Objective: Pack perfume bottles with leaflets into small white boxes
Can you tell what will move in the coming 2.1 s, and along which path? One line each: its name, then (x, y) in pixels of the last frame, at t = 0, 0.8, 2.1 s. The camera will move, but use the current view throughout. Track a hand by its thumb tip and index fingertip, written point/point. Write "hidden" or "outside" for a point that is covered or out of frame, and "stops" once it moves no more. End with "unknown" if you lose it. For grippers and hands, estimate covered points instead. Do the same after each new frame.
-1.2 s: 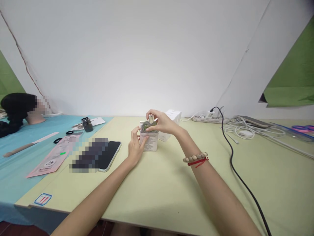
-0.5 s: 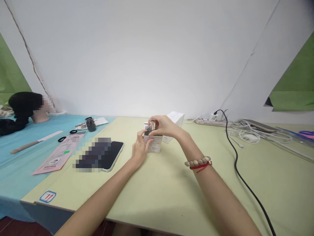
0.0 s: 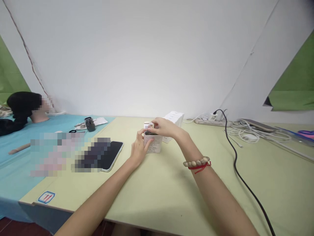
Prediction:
right hand: (148, 130)/(154, 131) (152, 138)/(160, 141) (151, 137)/(162, 138)

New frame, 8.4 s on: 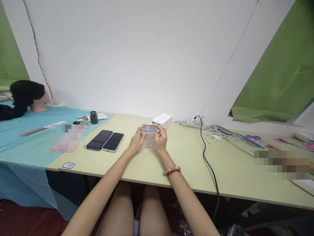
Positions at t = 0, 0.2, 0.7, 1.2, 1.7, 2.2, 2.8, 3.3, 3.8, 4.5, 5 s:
left hand: (147, 134)/(145, 128) (145, 133)/(142, 129) (145, 133)/(145, 126) (145, 133)/(148, 131) (144, 133)/(148, 132) (146, 134)/(146, 133) (149, 137)/(148, 132) (149, 137)/(147, 133) (149, 136)/(146, 132) (150, 145)/(149, 137) (146, 137)/(144, 130)
right hand: (158, 132)/(155, 126) (157, 133)/(153, 130) (155, 132)/(154, 129) (158, 131)/(155, 129) (159, 129)/(157, 125) (153, 131)/(153, 130) (155, 131)/(153, 129) (155, 131)/(152, 132) (155, 131)/(151, 133) (153, 134)/(149, 134) (166, 132)/(162, 131)

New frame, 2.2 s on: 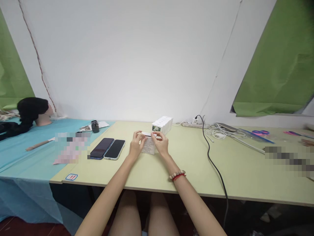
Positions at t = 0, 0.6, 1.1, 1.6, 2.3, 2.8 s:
left hand: (146, 139)/(146, 137) (149, 141)/(148, 137) (149, 141)/(147, 138) (149, 140)/(146, 137) (151, 149)/(150, 141) (147, 141)/(145, 135)
right hand: (153, 135)/(152, 134) (154, 135)/(152, 133) (155, 135)/(151, 136) (155, 135)/(151, 137) (153, 138)/(149, 139) (167, 135)/(162, 134)

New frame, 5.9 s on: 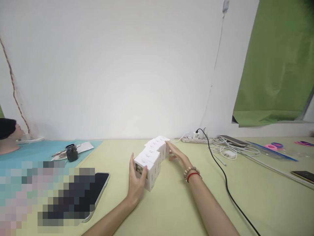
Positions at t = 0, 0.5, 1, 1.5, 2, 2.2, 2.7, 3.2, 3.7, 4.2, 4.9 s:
small white perfume box with green picture: (143, 172) (137, 174) (134, 170) (138, 173) (142, 175) (144, 175) (145, 173) (132, 161) (130, 161) (134, 168) (139, 171)
row of white perfume boxes: (155, 154) (146, 152) (145, 149) (144, 150) (142, 150) (142, 151) (142, 149) (133, 144) stops
left hand: (145, 167)/(135, 155) (149, 176)/(158, 169) (150, 175)/(157, 166) (150, 173)/(126, 154) (154, 177)/(130, 156) (155, 180)/(133, 158) (154, 184)/(132, 163) (140, 170)/(123, 155) (136, 166)/(119, 158) (140, 168)/(136, 159) (142, 177)/(140, 165)

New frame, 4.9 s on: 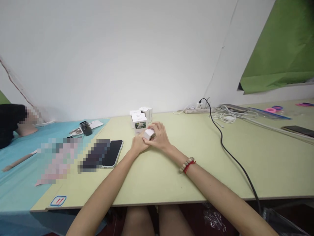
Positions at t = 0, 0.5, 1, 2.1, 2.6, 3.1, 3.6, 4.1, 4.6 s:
left hand: (151, 139)/(149, 132) (151, 141)/(149, 133) (152, 142)/(149, 132) (153, 142)/(149, 135) (152, 140)/(147, 129) (158, 141)/(150, 128) (157, 139)/(146, 128) (153, 139)/(142, 126) (150, 137)/(138, 127)
right hand: (145, 139)/(148, 129) (146, 139)/(150, 130) (146, 139)/(150, 130) (148, 138)/(152, 128) (154, 130)/(155, 125) (154, 128)/(150, 127) (160, 126)/(160, 122) (158, 129)/(155, 130) (150, 135)/(146, 134)

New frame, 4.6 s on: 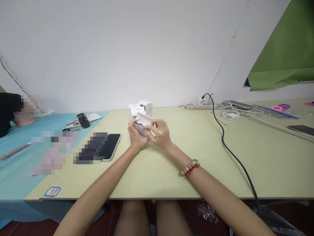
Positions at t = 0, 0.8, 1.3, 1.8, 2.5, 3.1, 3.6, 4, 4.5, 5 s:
small white perfume box with green picture: (142, 126) (143, 126) (146, 126) (140, 130) (139, 129) (137, 130) (135, 128) (131, 128) stops
white inner cardboard insert: hidden hidden hidden hidden (152, 127) (155, 125) (158, 123) (154, 126) (157, 130) (157, 130)
left hand: (149, 132)/(137, 120) (150, 130)/(142, 122) (152, 131)/(145, 120) (149, 135)/(153, 125) (146, 134)/(152, 123) (143, 134)/(151, 122) (140, 133)/(149, 121) (139, 134)/(147, 121) (142, 133)/(153, 125) (142, 133)/(152, 124)
right hand: (149, 130)/(145, 129) (150, 128)/(148, 127) (152, 126)/(151, 125) unknown

